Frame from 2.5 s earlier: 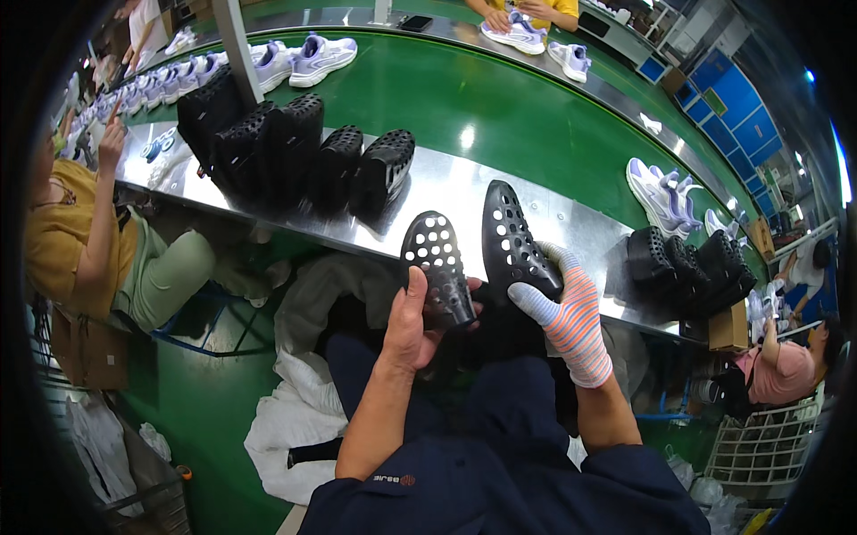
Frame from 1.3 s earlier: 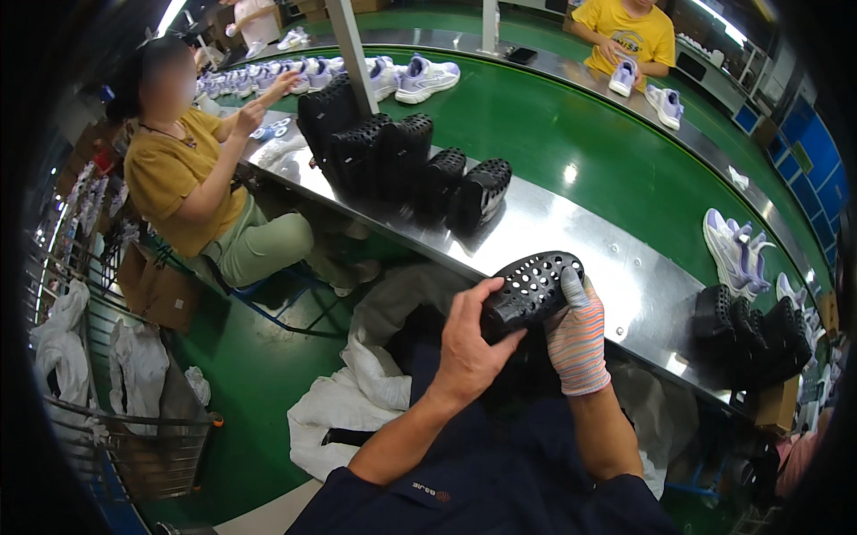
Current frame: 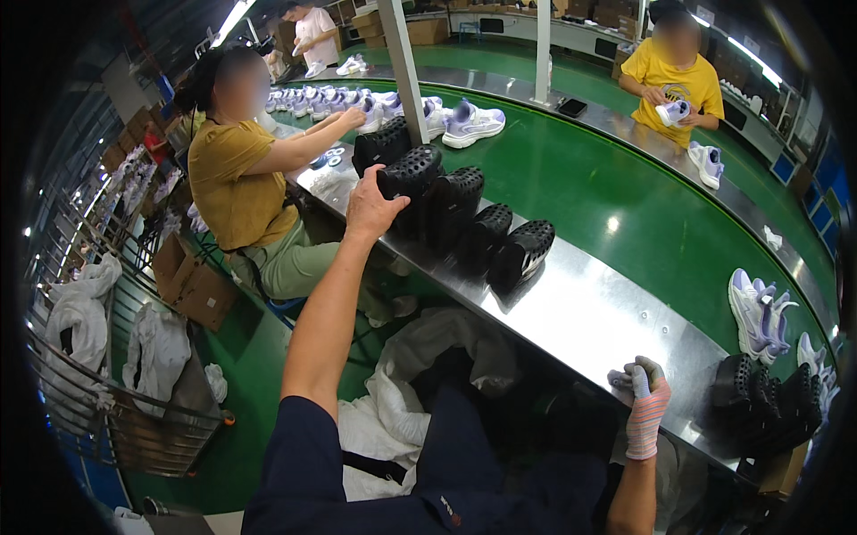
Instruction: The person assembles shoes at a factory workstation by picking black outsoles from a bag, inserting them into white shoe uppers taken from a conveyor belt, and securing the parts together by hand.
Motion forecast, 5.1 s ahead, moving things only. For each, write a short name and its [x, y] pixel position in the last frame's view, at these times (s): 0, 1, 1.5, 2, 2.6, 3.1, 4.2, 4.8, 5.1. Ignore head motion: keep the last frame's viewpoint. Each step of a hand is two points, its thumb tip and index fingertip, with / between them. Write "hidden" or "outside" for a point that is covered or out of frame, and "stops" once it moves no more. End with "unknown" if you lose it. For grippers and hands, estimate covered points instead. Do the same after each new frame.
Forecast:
black perforated shoe insert: [407, 179] [422, 173] [385, 181] [372, 185] [391, 188] [388, 149] [512, 297] [538, 291] [538, 287]
black perforated shoe insert: [408, 169] [424, 163] [400, 176] [390, 178] [403, 175] [388, 136] [578, 312] [584, 311] [601, 325]
white and lavender sneaker: [749, 313] [749, 313] [749, 313] [749, 313] [725, 284] [646, 329] [660, 336] stops
white and lavender sneaker: [774, 321] [774, 321] [774, 321] [761, 313] [750, 304] [685, 326] [707, 358] stops
left hand: [405, 200]/[379, 165] [421, 194]/[393, 147] [385, 202]/[364, 152] [377, 200]/[352, 158] [393, 204]/[367, 156] [390, 169]/[367, 147] [536, 331]/[503, 305] [563, 331]/[569, 315] [572, 310]/[575, 297]
right hand: [639, 367]/[636, 360] [647, 373]/[644, 364] [694, 339]/[700, 333] [758, 324]/[762, 327] [743, 296]/[752, 294] [679, 339]/[689, 338] [557, 335]/[581, 311] [569, 337]/[598, 321] [595, 352]/[620, 345]

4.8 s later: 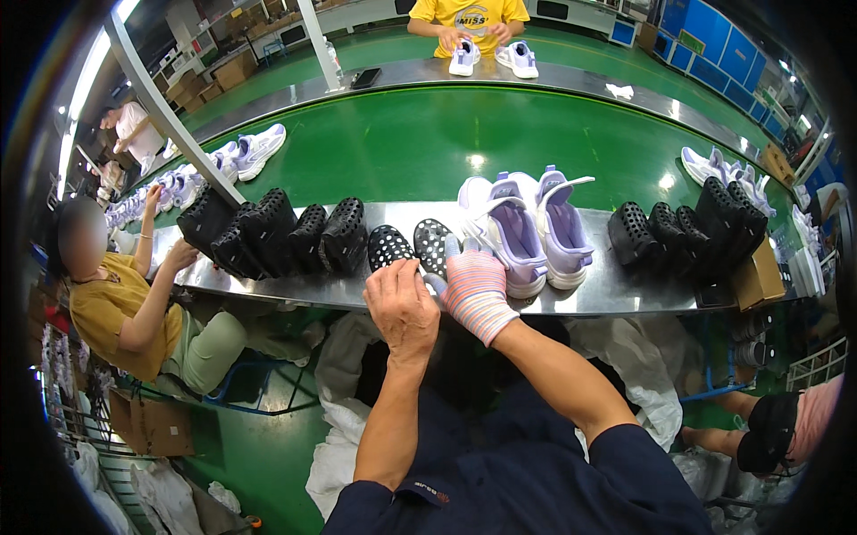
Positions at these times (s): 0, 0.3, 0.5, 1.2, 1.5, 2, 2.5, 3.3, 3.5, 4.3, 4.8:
black perforated shoe insert: [434, 249] [446, 254] [521, 250] [501, 232] [507, 232] [505, 222] [521, 216] stops
black perforated shoe insert: hidden hidden hidden hidden hidden hidden [725, 202] [665, 155] [636, 206] [588, 221] [569, 214]
black perforated shoe insert: hidden hidden hidden hidden hidden hidden hidden [651, 187] [639, 184] [596, 174] [596, 174]
white and lavender sneaker: [505, 234] [505, 234] [505, 234] [496, 249] [500, 245] [505, 235] [561, 223] stops
white and lavender sneaker: [560, 229] [560, 229] [560, 229] [560, 229] [560, 229] [560, 229] [560, 229] [560, 229] [560, 229] [588, 232] [575, 231]
left hand: [418, 278]/[414, 261] [412, 255]/[408, 243] [463, 221]/[443, 206] [495, 201]/[492, 202] [493, 200]/[492, 202] [484, 246]/[467, 208] [474, 230]/[439, 189] [588, 184]/[582, 154] [601, 147]/[595, 143] [576, 194]/[572, 193] [567, 230]/[534, 189]
right hand: [436, 278]/[457, 249] [459, 280]/[482, 260] [530, 255]/[557, 241] [520, 240]/[519, 235] [518, 234]/[524, 220] [510, 226]/[512, 228] [712, 196]/[728, 188] [682, 181]/[694, 174] [669, 218]/[666, 213] [592, 223]/[603, 226] [585, 220]/[588, 219]

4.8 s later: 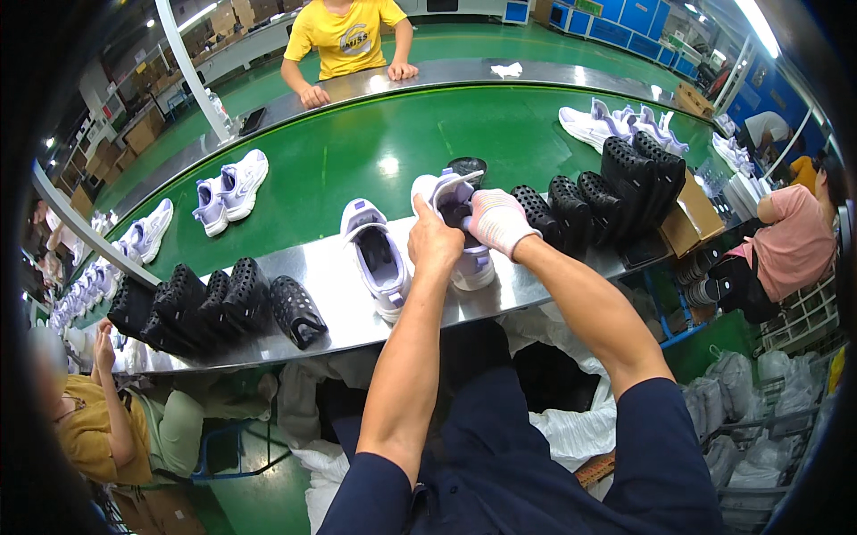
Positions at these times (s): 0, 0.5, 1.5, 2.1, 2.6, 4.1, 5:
black perforated shoe insert: [297, 312] [297, 312] [297, 312] [332, 279] [326, 280] [334, 278] [334, 278]
black perforated shoe insert: [458, 214] [455, 215] [361, 147] [361, 147] hidden hidden hidden
black perforated shoe insert: [467, 170] [467, 170] [456, 190] [458, 262] [461, 247] [484, 242] [484, 242]
white and lavender sneaker: [375, 258] [377, 249] [313, 96] stops
white and lavender sneaker: [461, 234] [455, 227] [366, 157] stops
white woven sack: [277, 417] [277, 417] [277, 417] [277, 417] [277, 417] [277, 417] [324, 411]
left hand: [457, 232]/[415, 199] [430, 288]/[418, 246] [325, 235]/[307, 209] [343, 309]/[326, 281] [346, 309]/[317, 284] [407, 297]/[405, 301] [394, 430]/[373, 428]
right hand: [473, 217]/[478, 214] [460, 217]/[465, 214] [472, 183]/[460, 193] [480, 260]/[472, 278] [470, 277]/[487, 242] [445, 322]/[452, 293] [433, 294]/[435, 276]

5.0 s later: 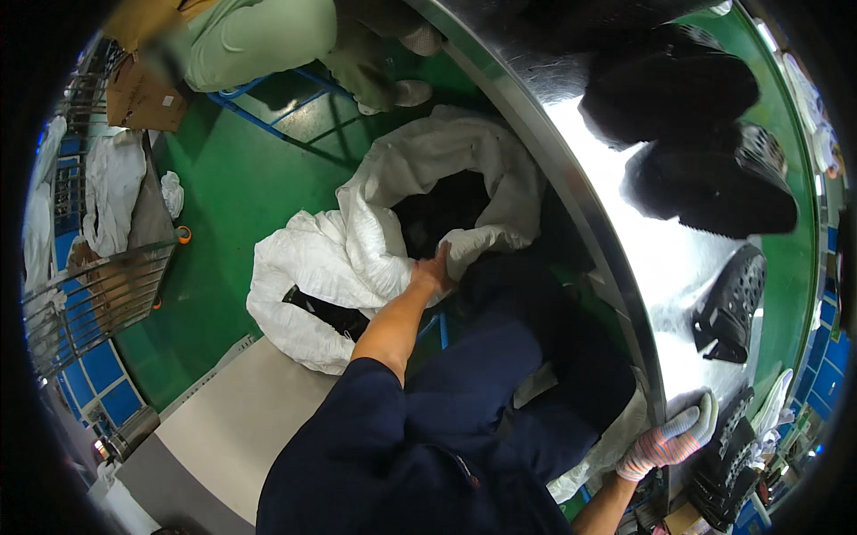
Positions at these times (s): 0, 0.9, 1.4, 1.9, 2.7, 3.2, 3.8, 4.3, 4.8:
black perforated shoe insert: [730, 425] [730, 425] [730, 425] [730, 425] [730, 425] [730, 425] [730, 425] [726, 407] [703, 385]
black perforated shoe insert: hidden hidden hidden [451, 298] [718, 502] [745, 503] [733, 512] stops
left hand: [456, 288]/[442, 257] [424, 274]/[425, 259] [412, 258]/[418, 252] [426, 303]/[426, 289] [607, 422]/[633, 427] [629, 385]/[673, 393] [584, 387]/[604, 394] [643, 411]/[665, 423] [695, 397]/[710, 398]
right hand: [696, 410]/[710, 397] [705, 417]/[717, 401] [702, 427]/[717, 409] [634, 443]/[673, 415] outside [744, 511]/[732, 525] [692, 505]/[709, 509] [706, 421]/[729, 430] [770, 441]/[774, 436]

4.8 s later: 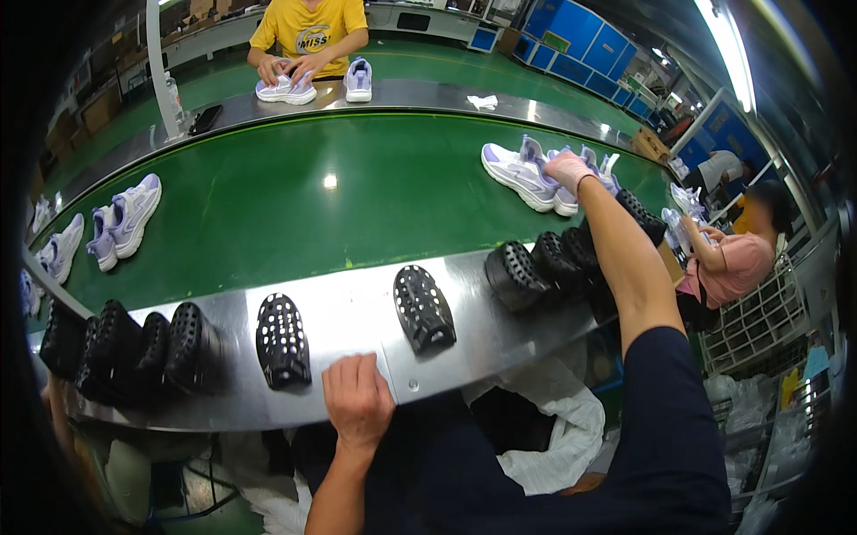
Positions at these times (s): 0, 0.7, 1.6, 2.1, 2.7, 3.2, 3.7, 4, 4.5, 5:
black perforated shoe insert: [283, 341] [283, 341] [283, 341] [283, 341] [283, 341] [283, 341] [283, 341] [283, 341] [283, 341] [322, 372]
black perforated shoe insert: [423, 308] [423, 308] [423, 308] [429, 294] [476, 276] [445, 294] [441, 269] [443, 283] [456, 283] [452, 295]
white and lavender sneaker: [518, 174] [455, 158] [307, 311] [332, 337] [339, 344] stops
white and lavender sneaker: [562, 185] [493, 175] [379, 312] [390, 313] [394, 308] [439, 315] [443, 306] [445, 303] [449, 293] [454, 330]
left hand: [371, 371]/[372, 357] [375, 382]/[376, 368] [314, 344]/[298, 322] [365, 304]/[348, 287] [381, 253]/[377, 231] [427, 265]/[428, 261] [428, 261]/[425, 243] [440, 294]/[404, 258] [309, 384]/[265, 368] [379, 465]/[320, 458]
right hand: [556, 180]/[554, 174] [491, 163]/[489, 163] [359, 289]/[373, 290] [428, 329]/[457, 306] [482, 312]/[493, 310] [457, 305]/[462, 292] [452, 288]/[460, 277] [460, 290]/[464, 284] [462, 284]/[474, 276] [341, 427]/[321, 395]

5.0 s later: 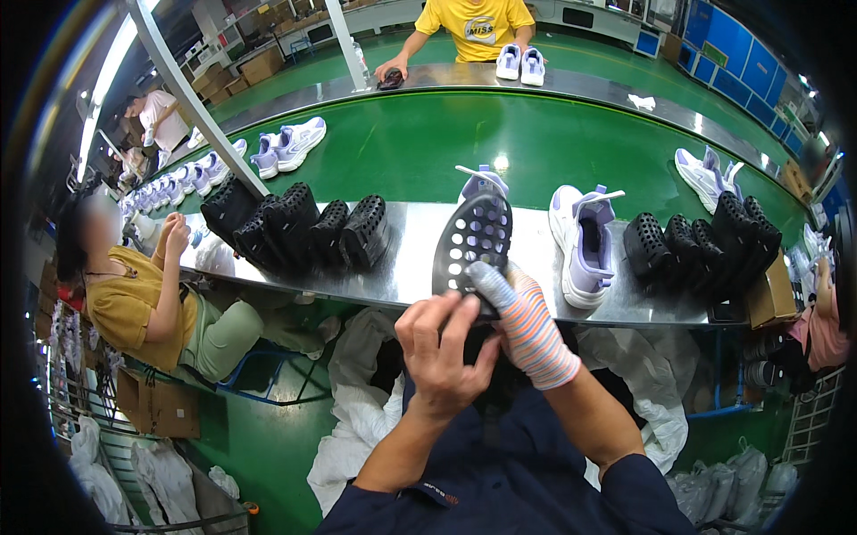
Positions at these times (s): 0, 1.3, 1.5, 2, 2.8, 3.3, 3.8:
black perforated shoe insert: [474, 251] [517, 236] [490, 227] [498, 227] [519, 222] [504, 152] [481, 133]
black perforated shoe insert: [591, 241] [591, 241] [591, 241] [591, 241] [596, 240] [535, 160] [523, 136]
white and lavender sneaker: [483, 187] [507, 241] [491, 246] [497, 238] [514, 229] [492, 163] [468, 139]
white and lavender sneaker: [584, 245] [584, 245] [584, 245] [584, 245] [592, 246] [537, 172] [514, 143]
left hand: [489, 326]/[450, 294] [494, 205]/[491, 203] [482, 206]/[483, 205] [482, 204]/[474, 192] [522, 274]/[538, 240] [531, 204]/[521, 187] [530, 259]/[527, 232]
right hand: [477, 275]/[469, 260] [527, 234]/[530, 237] [501, 242]/[509, 245] [505, 218]/[511, 215] [604, 256]/[610, 250] [566, 296]/[583, 280] [570, 295]/[581, 286]

